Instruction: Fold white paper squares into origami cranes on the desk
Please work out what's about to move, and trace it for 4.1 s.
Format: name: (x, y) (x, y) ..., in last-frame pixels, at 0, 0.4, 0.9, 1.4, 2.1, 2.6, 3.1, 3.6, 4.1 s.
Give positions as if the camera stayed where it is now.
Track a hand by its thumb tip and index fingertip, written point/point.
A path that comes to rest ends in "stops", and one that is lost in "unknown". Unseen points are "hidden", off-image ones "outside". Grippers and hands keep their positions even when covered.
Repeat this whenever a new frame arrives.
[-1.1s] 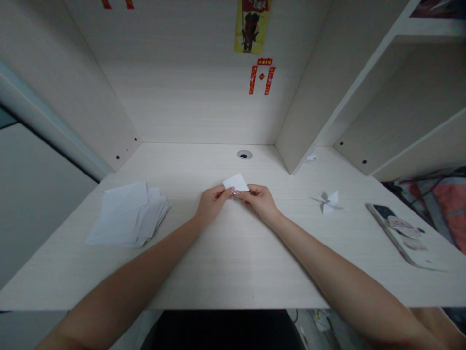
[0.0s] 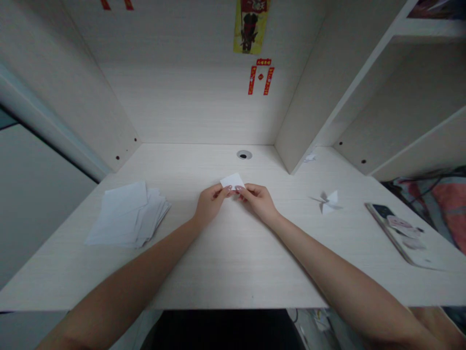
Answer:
small folded white origami paper: (233, 182) (233, 181) (233, 181) (235, 184) (238, 195) (234, 190) (233, 188) (235, 186) (235, 183)
left hand: (231, 188)/(233, 193) (235, 192)/(235, 189) (233, 190)/(236, 192) (233, 192)/(236, 195) (232, 189)/(235, 190) (230, 188)/(231, 182) (229, 187)/(229, 182) (230, 188)/(232, 183) (234, 191)/(234, 183)
right hand: (238, 188)/(236, 196) (238, 189)/(237, 198) (239, 187)/(237, 196) (239, 188)/(238, 175) (240, 188)/(236, 185) (242, 191)/(235, 188) (234, 196)/(232, 188) (239, 189)/(238, 189) (238, 189)/(240, 189)

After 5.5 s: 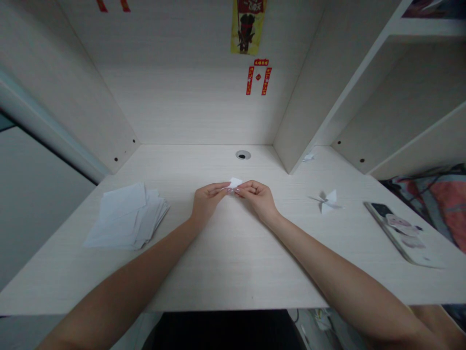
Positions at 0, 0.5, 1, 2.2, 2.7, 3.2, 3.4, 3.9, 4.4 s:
left hand: (231, 190)/(230, 184) (230, 190)/(230, 185) (233, 192)/(224, 178) (234, 191)/(235, 193) (233, 191)/(238, 192) (234, 191)/(237, 195) stops
right hand: (237, 190)/(238, 189) (237, 190)/(239, 190) (238, 188)/(240, 188) (239, 186)/(242, 187) (243, 185)/(250, 179) (242, 185)/(249, 176) (237, 191)/(246, 175) (238, 191)/(243, 177) (242, 186)/(244, 173)

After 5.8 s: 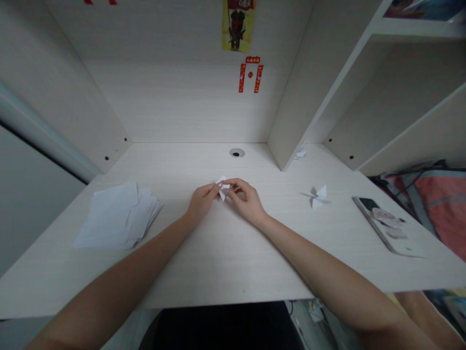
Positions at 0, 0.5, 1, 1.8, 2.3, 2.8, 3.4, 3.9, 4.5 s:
left hand: (221, 185)/(219, 197) (218, 180)/(220, 193) (221, 183)/(225, 188) (219, 187)/(225, 191) (214, 183)/(221, 187) (213, 183)/(219, 187) (216, 185)/(221, 194) stops

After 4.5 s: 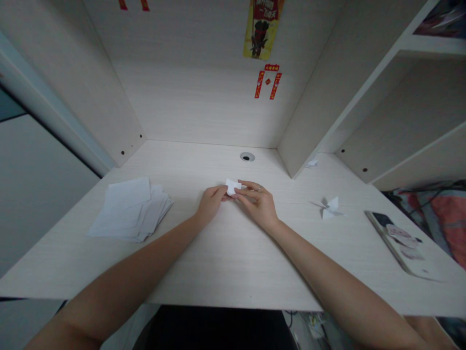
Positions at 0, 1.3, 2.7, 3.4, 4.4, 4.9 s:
left hand: (228, 187)/(234, 193) (228, 183)/(232, 176) (242, 198)/(239, 188) (242, 200)/(239, 187) (230, 191)/(225, 174) (230, 193)/(228, 176)
right hand: (237, 196)/(234, 190) (240, 197)/(236, 195) (247, 194)/(240, 188) (247, 194)/(238, 187) (243, 192)/(238, 184) (247, 188)/(244, 186)

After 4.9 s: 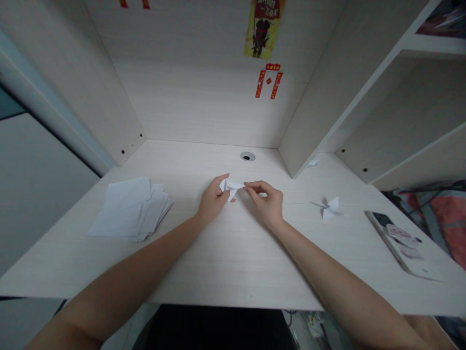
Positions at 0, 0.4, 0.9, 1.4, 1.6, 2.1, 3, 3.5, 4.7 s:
right hand: (248, 188)/(245, 186) (237, 196)/(240, 179) (241, 194)/(237, 184) (241, 194)/(236, 186) (241, 194)/(236, 187) (240, 194)/(237, 184) (243, 192)/(240, 186) (242, 192)/(239, 188) (239, 191)/(240, 177)

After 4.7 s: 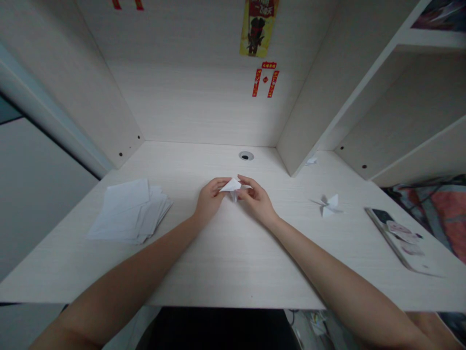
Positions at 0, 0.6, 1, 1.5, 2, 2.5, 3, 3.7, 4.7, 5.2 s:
left hand: (230, 191)/(231, 182) (231, 195)/(235, 181) (235, 200)/(238, 182) (235, 194)/(236, 179) (231, 190)/(233, 176) (235, 194)/(233, 176) (234, 195)/(234, 178) (234, 193)/(234, 182) stops
right hand: (238, 191)/(238, 177) (233, 197)/(235, 180) (239, 194)/(236, 180) (239, 194)/(237, 178) (238, 194)/(236, 178) (241, 191)/(235, 179) (241, 193)/(235, 181) (242, 192)/(235, 182) (241, 190)/(236, 183) (240, 192)/(238, 187)

